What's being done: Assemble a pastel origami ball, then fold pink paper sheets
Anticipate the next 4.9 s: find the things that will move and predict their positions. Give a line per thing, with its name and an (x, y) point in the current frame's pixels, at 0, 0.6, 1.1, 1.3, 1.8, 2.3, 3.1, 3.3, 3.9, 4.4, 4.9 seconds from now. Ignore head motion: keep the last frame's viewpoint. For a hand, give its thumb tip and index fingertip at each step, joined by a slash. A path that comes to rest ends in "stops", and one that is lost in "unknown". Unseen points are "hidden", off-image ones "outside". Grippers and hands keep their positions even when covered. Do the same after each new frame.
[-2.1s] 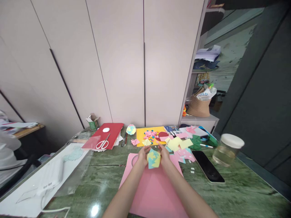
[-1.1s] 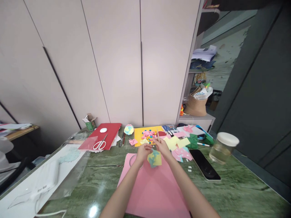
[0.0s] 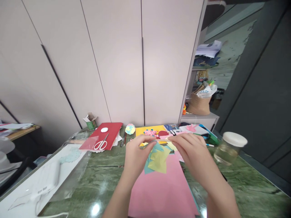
yellow and teal origami ball: (157, 159) (159, 159) (161, 160) (161, 160) (161, 155) (162, 157) stops
right hand: (175, 146)/(168, 141) (178, 144)/(170, 141) (178, 145)/(170, 141) (179, 145)/(170, 141) (174, 144)/(172, 142) (176, 143)/(173, 143) (177, 141)/(176, 143) (178, 141)/(177, 144) (178, 143)/(173, 142) stops

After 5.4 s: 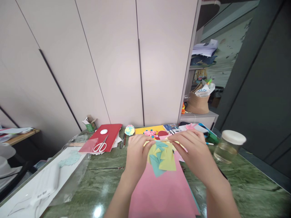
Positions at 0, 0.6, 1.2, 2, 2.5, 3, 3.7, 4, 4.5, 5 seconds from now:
yellow and teal origami ball: (161, 158) (162, 158) (155, 150) (152, 143) (160, 137) stops
thin wooden stick: (165, 140) (165, 140) (177, 135) (170, 140) (175, 133) (178, 133) (179, 133) (179, 133) (178, 133) (176, 134)
left hand: (151, 140)/(153, 145) (151, 140)/(153, 145) (146, 137)/(147, 138) (141, 133)/(142, 134) (148, 138)/(146, 140) (150, 136)/(148, 139) (151, 135)/(150, 136) (150, 134)/(151, 135) (150, 133)/(153, 136) (149, 133)/(154, 134)
right hand: (174, 142)/(169, 142) (173, 141)/(170, 142) (167, 137)/(162, 133) (159, 141)/(155, 137) (166, 134)/(163, 134) (168, 131)/(163, 129) (168, 131)/(164, 130) (168, 132)/(164, 130) stops

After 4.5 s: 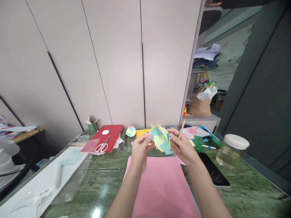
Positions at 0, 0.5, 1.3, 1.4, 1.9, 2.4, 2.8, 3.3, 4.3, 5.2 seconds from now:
yellow and teal origami ball: (161, 139) (161, 139) (161, 139) (161, 139) (162, 140) (163, 139) (160, 137) (160, 137) (156, 149) (160, 154)
thin wooden stick: (180, 136) (178, 137) (178, 136) (178, 136) (178, 137) (177, 137) (181, 133) (177, 138) (168, 137) (167, 143)
left hand: (152, 135)/(155, 138) (151, 135)/(156, 136) (152, 135)/(159, 139) (152, 135)/(158, 139) (153, 137)/(153, 141) (153, 136)/(155, 140) (149, 135)/(151, 138) (151, 137)/(151, 140) (152, 142)/(153, 136) (156, 143)/(159, 142)
right hand: (169, 134)/(165, 133) (168, 135)/(165, 134) (168, 134)/(165, 133) (168, 134)/(165, 133) (168, 134)/(165, 134) (169, 134)/(165, 134) (174, 131)/(167, 127) (167, 140)/(164, 127) (167, 138)/(162, 138) (167, 143)/(166, 144)

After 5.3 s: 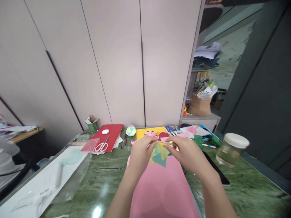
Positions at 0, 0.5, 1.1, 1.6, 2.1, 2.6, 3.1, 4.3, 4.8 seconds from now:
right hand: (167, 144)/(167, 145) (170, 145)/(174, 149) (171, 146)/(177, 150) (171, 146)/(177, 150) (171, 147)/(177, 151) (173, 144)/(174, 146) (173, 142)/(174, 145) (170, 142)/(168, 142) (171, 142)/(171, 143)

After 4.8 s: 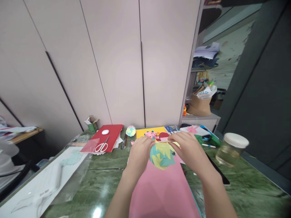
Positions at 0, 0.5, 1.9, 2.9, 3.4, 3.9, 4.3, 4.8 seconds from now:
yellow and teal origami ball: (162, 155) (162, 155) (163, 154) (152, 146) (153, 146) (156, 142) stops
thin wooden stick: (166, 142) (165, 143) (166, 141) (172, 138) (172, 140) (173, 142) (169, 138) (170, 140)
left hand: (153, 143)/(155, 146) (155, 145)/(156, 146) (154, 142)/(155, 145) (144, 135)/(145, 135) (145, 137)/(145, 136) (145, 136)/(142, 135) (144, 136)/(143, 137) (145, 136)/(147, 138)
right hand: (171, 142)/(170, 143) (172, 140)/(172, 143) (170, 141)/(168, 140) (164, 145)/(162, 137) (165, 145)/(165, 151) (170, 140)/(169, 143) (171, 140)/(170, 141) (172, 140)/(171, 140)

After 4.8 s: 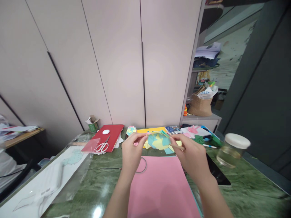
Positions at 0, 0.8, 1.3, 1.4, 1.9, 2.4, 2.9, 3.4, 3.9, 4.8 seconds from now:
yellow and teal origami ball: (159, 141) (160, 143) (160, 144) (160, 144) (160, 144) (161, 144) (161, 145) stops
thin wooden stick: (171, 140) (173, 144) (173, 146) (173, 146) (172, 145) (171, 145) (171, 144) stops
left hand: (146, 137)/(148, 138) (149, 139)/(147, 141) (149, 138)/(146, 142) (149, 138)/(147, 142) (149, 139)/(149, 141) (150, 139)/(151, 141) (151, 141)/(147, 143) (151, 140)/(150, 143) (151, 140)/(151, 142) (155, 145)/(151, 145)

